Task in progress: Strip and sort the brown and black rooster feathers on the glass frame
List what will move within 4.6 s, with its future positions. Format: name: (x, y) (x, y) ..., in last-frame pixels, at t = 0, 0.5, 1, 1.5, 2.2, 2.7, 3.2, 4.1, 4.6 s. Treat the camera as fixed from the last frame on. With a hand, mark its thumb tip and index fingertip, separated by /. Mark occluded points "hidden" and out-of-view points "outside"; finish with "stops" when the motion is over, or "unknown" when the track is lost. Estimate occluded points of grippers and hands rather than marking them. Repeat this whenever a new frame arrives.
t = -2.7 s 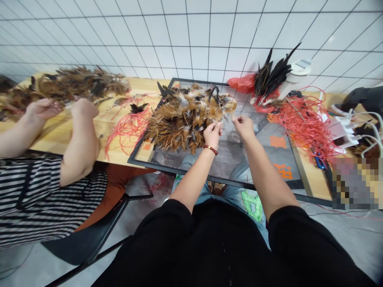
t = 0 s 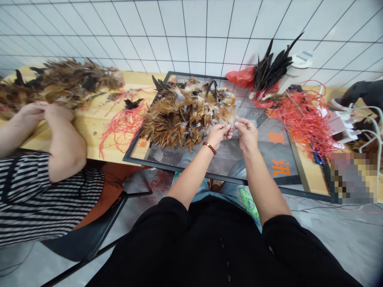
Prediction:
small bunch of brown feathers: (226, 118) (238, 119) (217, 105) (220, 114) (211, 107) (218, 113) (230, 122) (212, 107) (228, 119)
left hand: (233, 124)/(230, 129) (239, 130)/(235, 134) (220, 118)/(221, 124) (224, 123)/(226, 127) (216, 117)/(217, 122) (223, 123)/(224, 126) (225, 128)/(226, 132) (217, 118)/(219, 121) (226, 125)/(227, 129)
right hand: (234, 123)/(238, 121) (243, 120)/(244, 119) (218, 117)/(219, 119) (233, 128)/(231, 129) (239, 126)/(240, 123) (233, 128)/(231, 129) (235, 126)/(233, 127) (243, 126)/(242, 126) (234, 127)/(232, 128)

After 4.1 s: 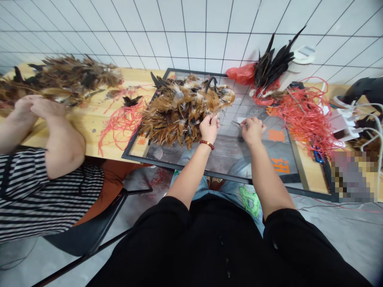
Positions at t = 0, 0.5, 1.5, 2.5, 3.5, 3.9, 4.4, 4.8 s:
small bunch of brown feathers: (211, 104) (227, 116) (221, 111) (217, 111) (230, 115) (204, 103) (198, 105) (213, 107)
left hand: (216, 116)/(219, 119) (226, 123)/(226, 127) (223, 120)/(224, 125) (222, 119)/(223, 122) (232, 125)/(230, 129) (215, 111)/(217, 115) (207, 113)/(210, 116) (218, 117)/(221, 120)
right hand: (243, 123)/(242, 124) (233, 125)/(231, 126) (240, 123)/(238, 122) (233, 119)/(232, 119) (231, 121)/(232, 122) (237, 117)/(236, 118) (221, 118)/(220, 118) (230, 124)/(228, 124)

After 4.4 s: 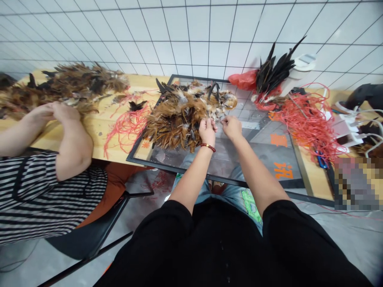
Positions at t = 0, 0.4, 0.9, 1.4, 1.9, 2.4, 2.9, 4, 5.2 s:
small bunch of brown feathers: (200, 110) (215, 112) (232, 120) (218, 115) (227, 129) (232, 124) (226, 126) (210, 118) (227, 125)
left hand: (209, 118)/(213, 120) (220, 122)/(223, 125) (227, 130)/(228, 135) (221, 125)/(224, 128) (226, 131)/(229, 133) (235, 123)/(239, 123) (229, 119)/(233, 125) (208, 116)/(214, 121) (229, 121)/(230, 125)
right hand: (223, 123)/(222, 123) (232, 128)/(230, 128) (235, 128)/(233, 128) (237, 129)/(236, 123) (232, 130)/(227, 128) (234, 123)/(234, 132) (228, 128)/(232, 137) (231, 129)/(233, 125) (235, 122)/(234, 124)

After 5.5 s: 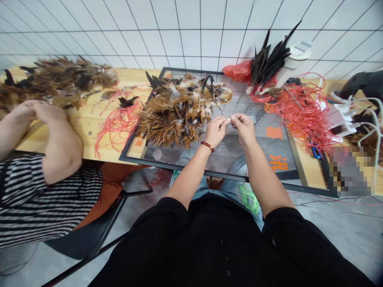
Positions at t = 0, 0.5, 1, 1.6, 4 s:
right hand: (230, 115)/(231, 119) (226, 120)/(225, 123) (226, 120)/(226, 120) (227, 118)/(225, 118) (237, 128)/(237, 130)

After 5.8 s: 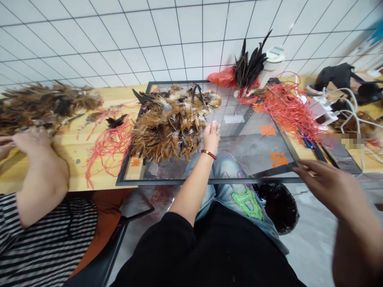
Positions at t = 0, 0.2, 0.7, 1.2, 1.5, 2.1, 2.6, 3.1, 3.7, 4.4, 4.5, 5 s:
small bunch of brown feathers: (212, 124) (217, 127) (221, 128) (223, 129) (226, 132) (226, 132) (228, 130) (225, 129) (215, 124) (223, 127) (225, 128) (232, 131)
tan and white feather tuft: (215, 101) (215, 101) (215, 101) (215, 101) (215, 101) (215, 101) (215, 101) (215, 102) (240, 128) (238, 130) stops
left hand: (215, 120)/(218, 126) (220, 120)/(222, 128) (224, 121)/(224, 129) (225, 127)/(225, 133) (228, 130)/(227, 136) (229, 129)/(229, 135) (229, 129)/(229, 135) (227, 125)/(226, 134) (218, 120)/(219, 128) (227, 124)/(226, 129) (228, 124)/(227, 129) (235, 128)/(234, 135)
right hand: (280, 161)/(278, 156) (234, 129)/(233, 127) (224, 128)/(225, 127) (224, 130)/(224, 124) (226, 130)/(226, 130) (228, 127)/(229, 131) (230, 125)/(230, 129) (217, 103)/(221, 104) (253, 121)/(246, 115) (237, 126)/(238, 131) (236, 127)/(235, 131) (237, 130)/(232, 127)

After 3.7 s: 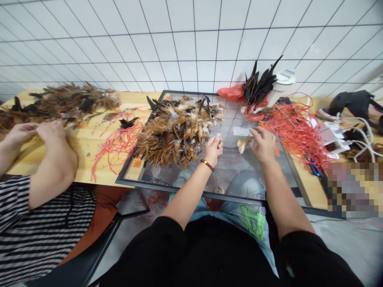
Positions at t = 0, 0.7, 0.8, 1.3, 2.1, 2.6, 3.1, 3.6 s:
small bunch of brown feathers: (217, 138) (225, 142) (226, 142) (233, 147) (229, 158) (228, 157) (231, 162) (213, 145)
tan and white feather tuft: (243, 144) (240, 146) (238, 148) (238, 145) (237, 142) (235, 145) stops
left hand: (220, 134)/(220, 141) (229, 139)/(227, 144) (229, 140)/(228, 144) (236, 145)/(235, 151) (231, 141)/(232, 142) (237, 146)/(237, 152) (242, 150)/(240, 156) (212, 133)/(213, 138)
right hand: (256, 139)/(250, 132) (239, 143)/(240, 147) (237, 144)/(236, 146) (237, 147)/(234, 143) (234, 149)/(236, 151) (238, 146)/(235, 141) (237, 148)/(238, 151) (239, 168)/(242, 164)

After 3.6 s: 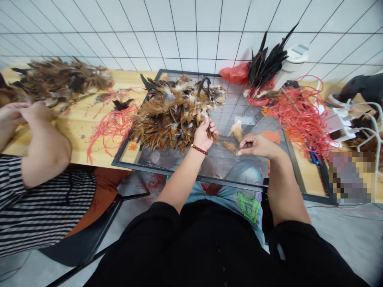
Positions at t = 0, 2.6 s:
small bunch of brown feathers: (211, 129) (234, 136)
right hand: (236, 154)/(239, 150) (238, 131)/(238, 134)

